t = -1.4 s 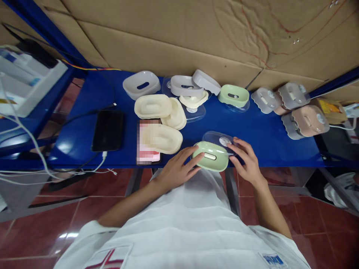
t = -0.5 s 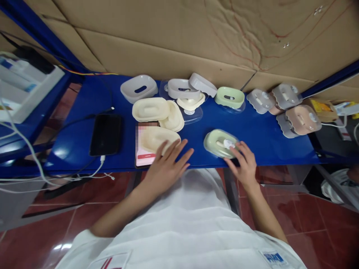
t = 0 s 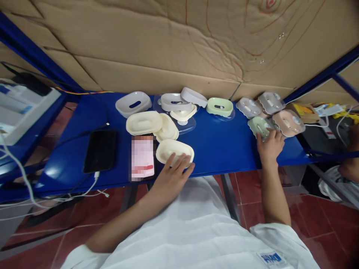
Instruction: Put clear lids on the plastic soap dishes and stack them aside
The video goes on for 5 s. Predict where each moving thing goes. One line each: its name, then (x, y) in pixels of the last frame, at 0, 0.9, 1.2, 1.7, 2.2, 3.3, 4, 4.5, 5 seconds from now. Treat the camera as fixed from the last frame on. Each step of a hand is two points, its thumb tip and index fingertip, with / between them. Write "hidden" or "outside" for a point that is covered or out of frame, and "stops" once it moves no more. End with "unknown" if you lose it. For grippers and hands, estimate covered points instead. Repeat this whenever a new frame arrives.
cream oval tray: (174, 153) (192, 159) hidden hidden hidden hidden hidden hidden hidden
green soap dish: (219, 107) (199, 142) (191, 154) (194, 156) (194, 157) (195, 158) (253, 102) stops
clear lid with sticker: (224, 115) (224, 115) (224, 115) (220, 121) (195, 155) (196, 156) (254, 98) stops
cream oval tray: (168, 129) (168, 129) (168, 129) (168, 129) (168, 129) (168, 129) (167, 129) (179, 139) (191, 152)
left hand: (183, 172)/(195, 165) (186, 168)/(193, 156) (187, 169)/(191, 163) (188, 169)/(192, 162) (190, 168)/(183, 146) (191, 169)/(188, 149) (170, 145)/(171, 137) (181, 160)/(200, 148) (187, 167)/(192, 162)
right hand: (259, 133)/(267, 129) (205, 154)/(201, 146) (197, 171)/(190, 164) (220, 130)/(223, 119) (205, 169)/(198, 159) (208, 170)/(200, 163) (250, 110)/(257, 99) (220, 115)/(217, 105) (193, 124)/(190, 121)

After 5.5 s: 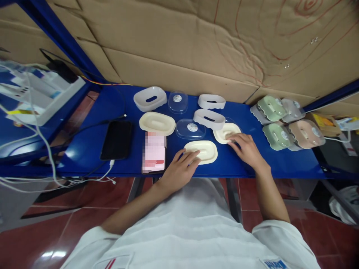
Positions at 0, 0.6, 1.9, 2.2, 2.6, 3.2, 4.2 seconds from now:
grey soap dish: (209, 119) (212, 114) (197, 156) (197, 157) (196, 157) stops
clear lid with sticker: (191, 129) (191, 129) (193, 127) (197, 154) (196, 154) stops
left hand: (194, 165)/(201, 163) (194, 165)/(199, 161) (192, 169)/(194, 154) (192, 169)/(193, 147) (191, 170)/(194, 151) (190, 169)/(189, 155) (189, 169)/(184, 157)
right hand: (228, 144)/(226, 140) (214, 122)/(213, 116) (197, 137)/(192, 120) (207, 167)/(199, 151) (204, 172)/(196, 157) stops

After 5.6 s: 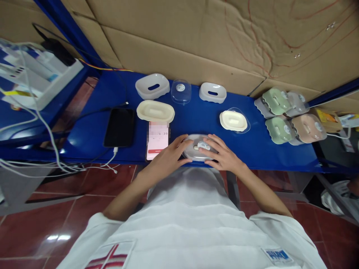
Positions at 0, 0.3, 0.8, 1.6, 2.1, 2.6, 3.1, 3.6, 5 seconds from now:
grey soap dish: (197, 148) (198, 148) (220, 138) (291, 125) stops
clear lid with sticker: (198, 146) (198, 146) (222, 135) (292, 123) stops
cream oval tray: (233, 120) (233, 120) (233, 120) (233, 120) (226, 116) (195, 129) (197, 131) (202, 142) (202, 151)
grey soap dish: (213, 93) (213, 93) (213, 93) (213, 93) (213, 93) (213, 93) (213, 93) (213, 93) (203, 139)
clear lid with sticker: (237, 120) (237, 120) (237, 120) (237, 120) (237, 120) (233, 118) (244, 112) (228, 116) (229, 115)
cream oval tray: (155, 111) (155, 111) (155, 111) (155, 111) (156, 112) (179, 108) (194, 112) stops
left hand: (192, 159)/(193, 143) (192, 158)/(194, 142) (199, 160)/(201, 139) (202, 158)/(207, 143) (153, 114)/(152, 108) (173, 111)/(173, 112) (194, 148)/(199, 142) (196, 153)/(202, 150) (197, 155)/(202, 145)
right hand: (205, 162)/(197, 152) (205, 161)/(198, 149) (226, 150)/(231, 132) (281, 128)/(308, 123) (221, 129)/(218, 125) (219, 119)/(221, 112) (241, 109)/(240, 105) (234, 112)/(232, 107) (206, 155)/(197, 147)

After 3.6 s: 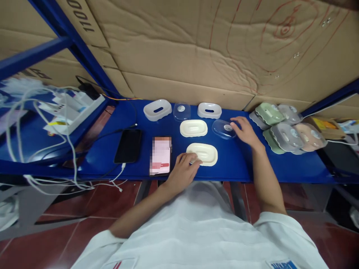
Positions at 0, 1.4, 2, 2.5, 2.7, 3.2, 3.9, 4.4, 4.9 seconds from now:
cream oval tray: (202, 155) (202, 164) hidden hidden hidden hidden hidden hidden hidden
grey soap dish: (209, 111) (202, 152) (203, 155) (203, 155) (203, 155) (203, 154) (202, 155) (203, 156) (236, 129)
clear lid with sticker: (224, 129) (223, 129) (222, 124) (218, 123) (218, 123) (202, 151) (202, 152) (203, 153) (236, 126)
left hand: (196, 166)/(202, 163) (197, 168)/(201, 158) (182, 137)/(185, 130) (182, 138)/(184, 135) (188, 141)/(192, 135) (192, 162)/(201, 150) (191, 163)/(199, 154) (189, 162)/(199, 156) (187, 140)/(190, 136)
right hand: (229, 126)/(228, 121) (206, 167)/(196, 160) (220, 132)/(220, 121) (219, 130)/(218, 122) (219, 130)/(218, 122) (212, 163)/(206, 152) (211, 166)/(205, 156) (212, 168)/(206, 159) (224, 142)/(223, 129)

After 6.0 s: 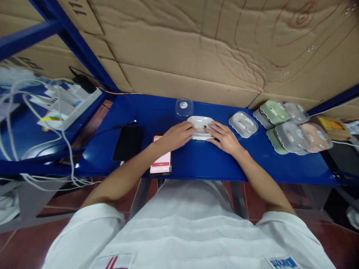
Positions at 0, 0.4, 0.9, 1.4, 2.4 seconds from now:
grey soap dish: (200, 126) (199, 131) (193, 136) stops
clear lid with sticker: (184, 108) (184, 108) (172, 111) (195, 134) (194, 133)
left hand: (191, 136)/(196, 134) (192, 135)/(196, 133) (178, 120)/(167, 110) (191, 143)/(194, 131) (186, 144)/(189, 130)
right hand: (208, 141)/(204, 131) (205, 145)/(201, 133) (202, 146)/(197, 138) (203, 145)/(200, 127) (203, 144)/(198, 131)

